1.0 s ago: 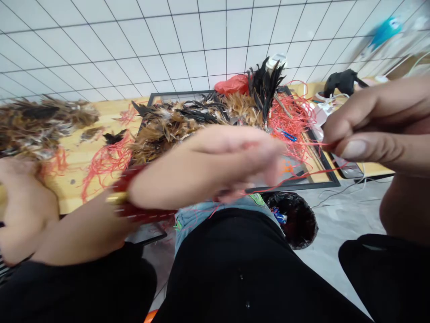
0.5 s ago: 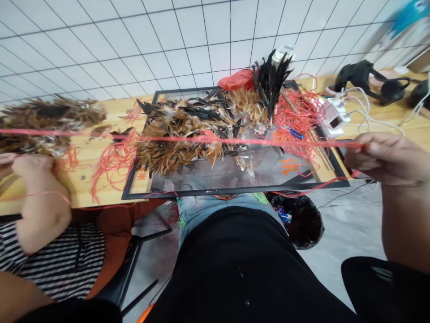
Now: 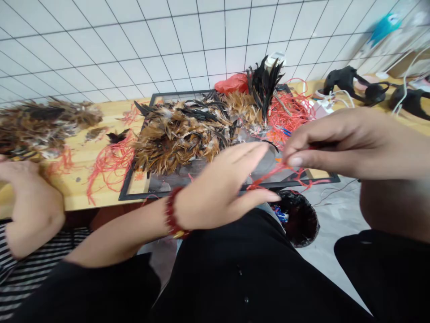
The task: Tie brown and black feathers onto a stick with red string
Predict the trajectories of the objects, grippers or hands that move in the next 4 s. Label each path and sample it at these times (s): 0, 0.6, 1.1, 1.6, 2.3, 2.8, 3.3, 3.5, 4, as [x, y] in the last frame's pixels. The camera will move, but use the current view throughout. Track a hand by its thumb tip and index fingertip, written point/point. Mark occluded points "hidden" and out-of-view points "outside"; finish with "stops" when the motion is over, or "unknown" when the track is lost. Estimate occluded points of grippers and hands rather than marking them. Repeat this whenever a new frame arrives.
length of red string: [270, 173] [206, 163] [250, 152] [235, 139] [241, 150] [240, 152] [238, 153] stops
left hand: [284, 207]/[265, 179] [114, 178]/[118, 197] [252, 158]/[250, 154] [236, 144]/[237, 147] [240, 152]/[243, 151] [239, 155]/[241, 154] [234, 151]/[233, 154] [230, 151]/[230, 153] [233, 154]/[232, 157]
right hand: [339, 138]/[341, 142] [318, 139]/[315, 140] [257, 150]/[258, 153] [256, 141]/[257, 137] [243, 152]/[243, 148] [241, 153]/[240, 156] [246, 153]/[245, 153] [250, 147]/[252, 150] [252, 147]/[252, 149]

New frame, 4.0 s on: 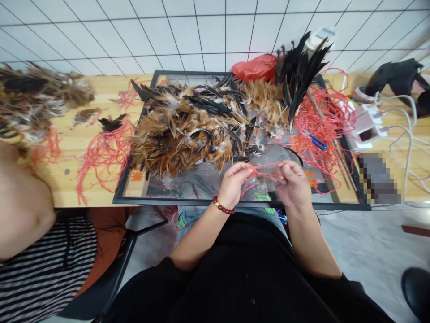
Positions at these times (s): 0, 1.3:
length of red string: [261, 170] [270, 174]
left hand: [255, 169]/[252, 171] [269, 177]/[265, 178]

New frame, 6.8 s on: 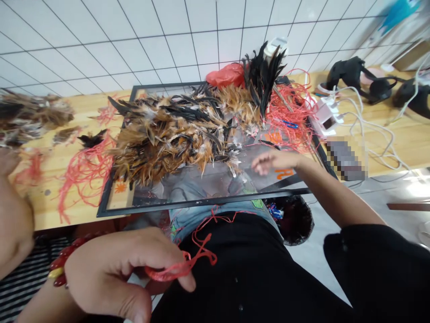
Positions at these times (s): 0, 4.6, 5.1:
length of red string: hidden [260, 201] [258, 170]
right hand: [258, 171]/[254, 169] [372, 136]/[332, 122] [329, 121]/[338, 126]

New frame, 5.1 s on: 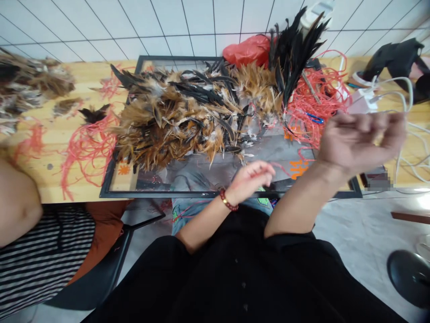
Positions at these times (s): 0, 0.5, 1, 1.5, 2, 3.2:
length of red string: [277, 169] [256, 148] [241, 134] [238, 135] stops
right hand: [378, 119]/[391, 127] [247, 135]/[247, 128] [253, 131]/[253, 131] [245, 137]/[244, 138] [248, 134]/[245, 132] [248, 134]/[246, 133]

